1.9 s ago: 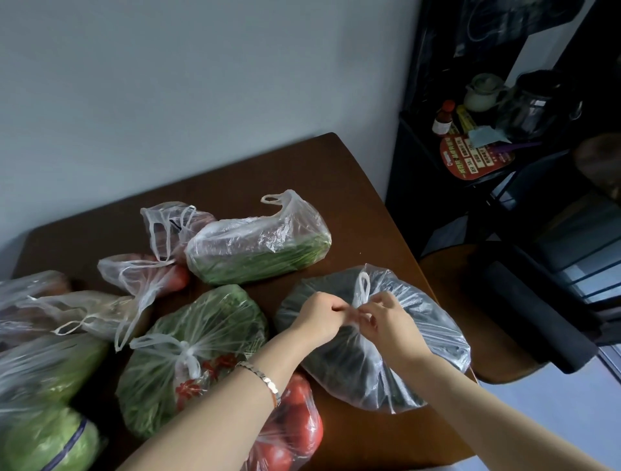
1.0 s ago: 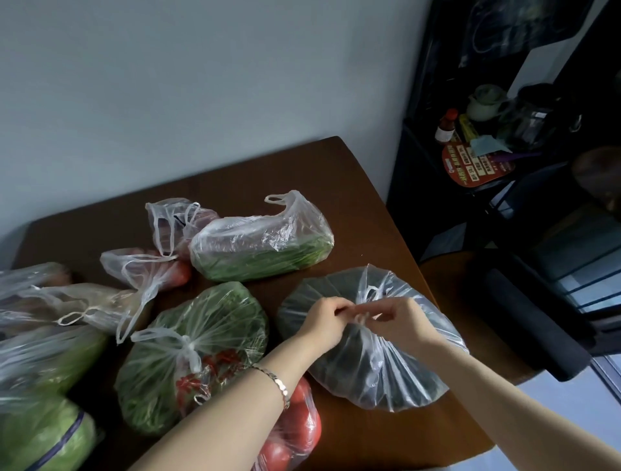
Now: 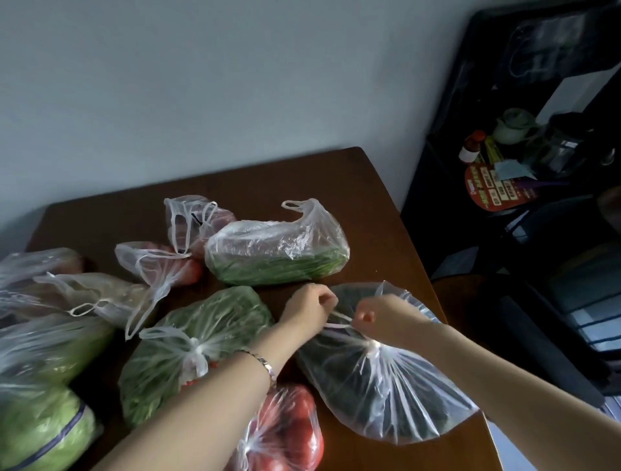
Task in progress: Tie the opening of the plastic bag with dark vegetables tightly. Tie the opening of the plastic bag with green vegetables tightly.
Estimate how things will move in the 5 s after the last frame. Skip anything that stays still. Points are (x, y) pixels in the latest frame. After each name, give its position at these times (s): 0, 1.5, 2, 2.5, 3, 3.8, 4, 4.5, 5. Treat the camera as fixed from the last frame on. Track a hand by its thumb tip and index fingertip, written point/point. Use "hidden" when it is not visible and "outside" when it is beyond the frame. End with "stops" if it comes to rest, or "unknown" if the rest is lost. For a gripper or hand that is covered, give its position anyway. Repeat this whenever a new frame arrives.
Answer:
large plastic bag of dark vegetables: (381, 367) (390, 385) stops
plastic bag of long green vegetables: (278, 250) (322, 287) (339, 370) (330, 378) (333, 377) (331, 378) (329, 376) (316, 364) (314, 374)
left hand: (336, 300)/(339, 306) (264, 223)/(265, 238) (317, 295)/(326, 304) (332, 323)/(332, 328) (331, 302)/(336, 310) (325, 304)/(324, 306) (320, 308)/(330, 317) (259, 315)/(267, 322) (323, 323)/(336, 337)
right hand: (352, 318)/(355, 322) (349, 222)/(333, 221) (369, 302)/(358, 312) (325, 317)/(316, 347) (332, 308)/(320, 331) (328, 349)/(317, 336) (332, 347)/(318, 331) (373, 326)/(375, 366) (323, 293)/(324, 310)

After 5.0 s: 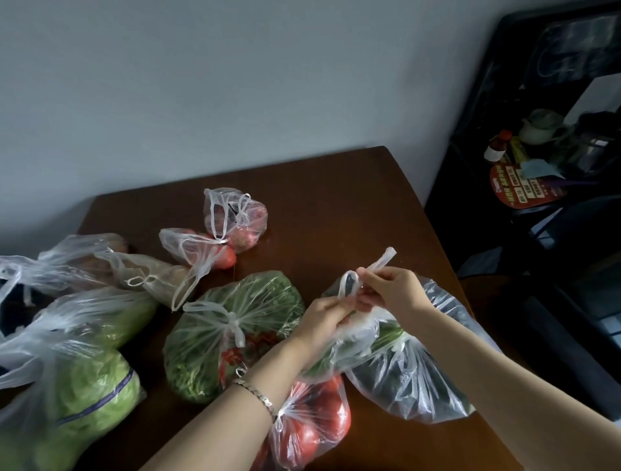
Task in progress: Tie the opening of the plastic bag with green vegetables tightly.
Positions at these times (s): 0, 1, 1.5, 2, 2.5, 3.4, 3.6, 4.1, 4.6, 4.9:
plastic bag of long green vegetables: (347, 345) (342, 353) (352, 351) (348, 351) (351, 351) (355, 345) (356, 345) (348, 348) (339, 349) (332, 332)
left hand: (356, 298)/(369, 310) (328, 258)/(340, 265) (351, 310)/(351, 321) (347, 306)/(357, 312) (353, 310)/(360, 322) (335, 319)/(349, 305) (339, 317)/(352, 308) (339, 292)/(345, 312) (331, 291)/(336, 297) (218, 278)/(229, 280)
right hand: (357, 270)/(358, 285) (333, 319)/(346, 334) (354, 310)/(351, 319) (348, 309)/(351, 288) (359, 320)/(349, 311) (364, 314)/(358, 315) (367, 314)/(364, 303) (359, 333)/(363, 326) (338, 297)/(351, 307) (258, 267)/(267, 274)

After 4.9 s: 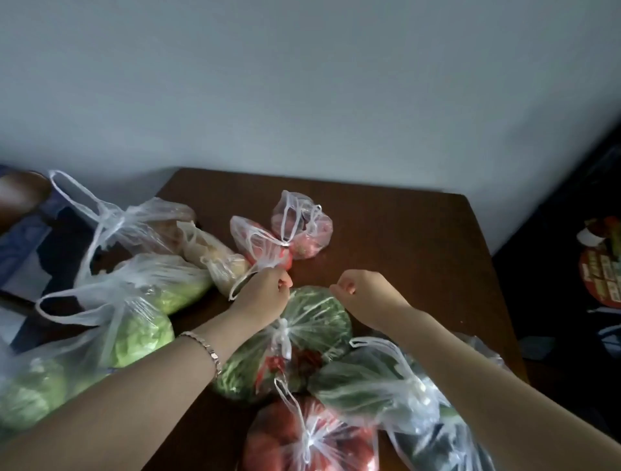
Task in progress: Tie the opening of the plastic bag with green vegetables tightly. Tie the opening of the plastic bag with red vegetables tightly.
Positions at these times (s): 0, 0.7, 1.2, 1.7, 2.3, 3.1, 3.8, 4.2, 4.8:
small plastic bag of red tomatoes: (264, 248) (265, 252) (260, 252) (277, 265) (267, 270) (267, 268) (274, 259) (279, 270) (280, 266)
left hand: (284, 281)/(292, 286) (257, 236)/(261, 223) (248, 210)/(245, 226) (256, 226)/(271, 230) (278, 243)/(280, 247) (271, 240)/(271, 243) (258, 223)/(259, 228) (242, 236)/(251, 232) (276, 265)/(289, 260)
right hand: (330, 284)/(335, 293) (260, 246)/(262, 253) (302, 230)/(287, 234) (308, 233)/(299, 232) (265, 242)/(259, 241) (268, 261)/(267, 248) (300, 239)/(288, 240) (329, 269)/(327, 272) (275, 273)/(276, 279)

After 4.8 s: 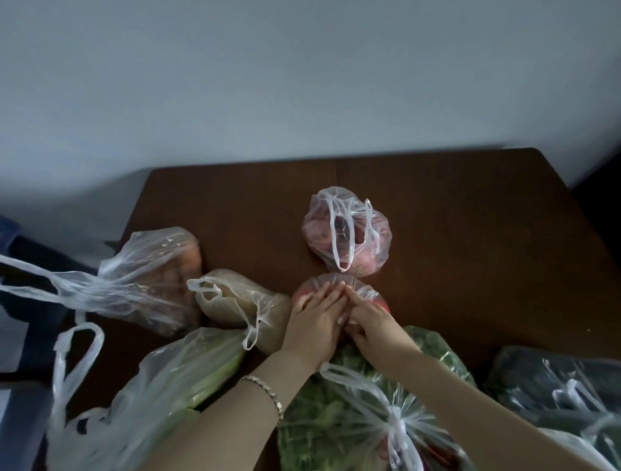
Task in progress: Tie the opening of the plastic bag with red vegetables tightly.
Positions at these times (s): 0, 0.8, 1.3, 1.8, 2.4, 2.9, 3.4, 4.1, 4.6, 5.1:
small plastic bag of red tomatoes: (342, 301) (371, 323) (348, 321) (347, 325) (358, 327) (348, 322) (347, 328) (354, 329) (357, 324) (368, 319)
left hand: (343, 309)/(351, 291) (342, 269)/(372, 287) (325, 242)/(358, 261) (346, 275)/(352, 250) (353, 303)/(356, 301) (343, 296)/(341, 291) (345, 302)/(343, 299) (349, 303)/(349, 298) (349, 302)/(349, 308) (332, 271)/(347, 230)
right hand: (345, 321)/(346, 326) (369, 236)/(363, 255) (352, 284)/(343, 294) (348, 292)/(342, 309) (358, 289)/(361, 302) (352, 304)/(356, 287) (351, 318)/(346, 310) (365, 329)/(347, 311) (371, 335)/(367, 330) (362, 222)/(386, 208)

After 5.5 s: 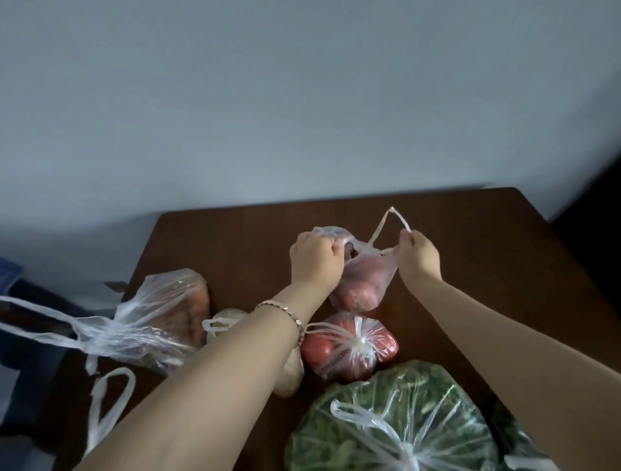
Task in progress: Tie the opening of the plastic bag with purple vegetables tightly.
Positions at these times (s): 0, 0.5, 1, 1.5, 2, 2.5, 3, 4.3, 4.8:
small plastic bag of purple onions: (361, 275) (482, 302) (568, 325) (534, 357) (519, 359) (514, 360) (500, 351) (468, 332) (506, 340)
left hand: (337, 235)/(333, 246) (469, 227)/(481, 252) (527, 257)/(526, 283) (503, 288)/(519, 289) (526, 309)/(486, 301) (514, 316)/(502, 314) (503, 307)/(491, 311) (392, 302)/(383, 309) (483, 296)/(502, 328)
right hand: (408, 232)/(396, 246) (539, 211)/(518, 226) (559, 262)/(552, 275) (518, 274)/(516, 290) (498, 310)/(490, 306) (487, 297)/(483, 324) (499, 298)/(498, 302) (544, 328)/(550, 346) (496, 271)/(489, 283)

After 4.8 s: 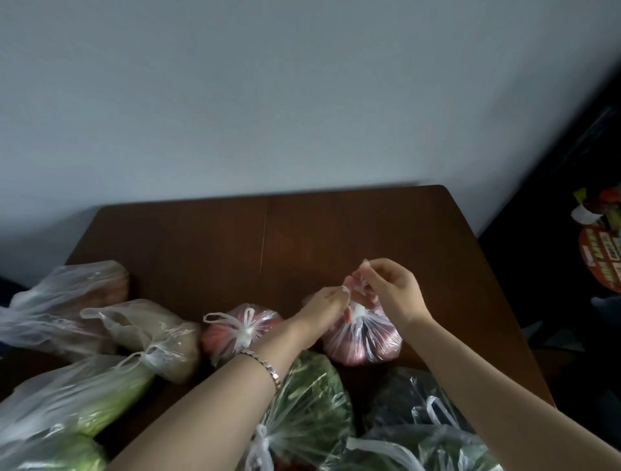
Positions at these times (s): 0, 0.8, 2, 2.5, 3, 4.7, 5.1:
small plastic bag of purple onions: (361, 330) (348, 332) (355, 334) (351, 335) (357, 334) (359, 325) (359, 325)
left hand: (350, 289)/(357, 319) (328, 276)/(324, 307) (348, 310)/(348, 311) (351, 313)/(345, 316) (348, 313)/(349, 317) (178, 392)/(182, 416) (15, 402)/(28, 373)
right hand: (361, 265)/(356, 276) (353, 302)/(345, 309) (341, 297)/(357, 292) (348, 317)/(343, 309) (346, 318)/(351, 311) (240, 392)/(240, 385) (96, 370)/(143, 332)

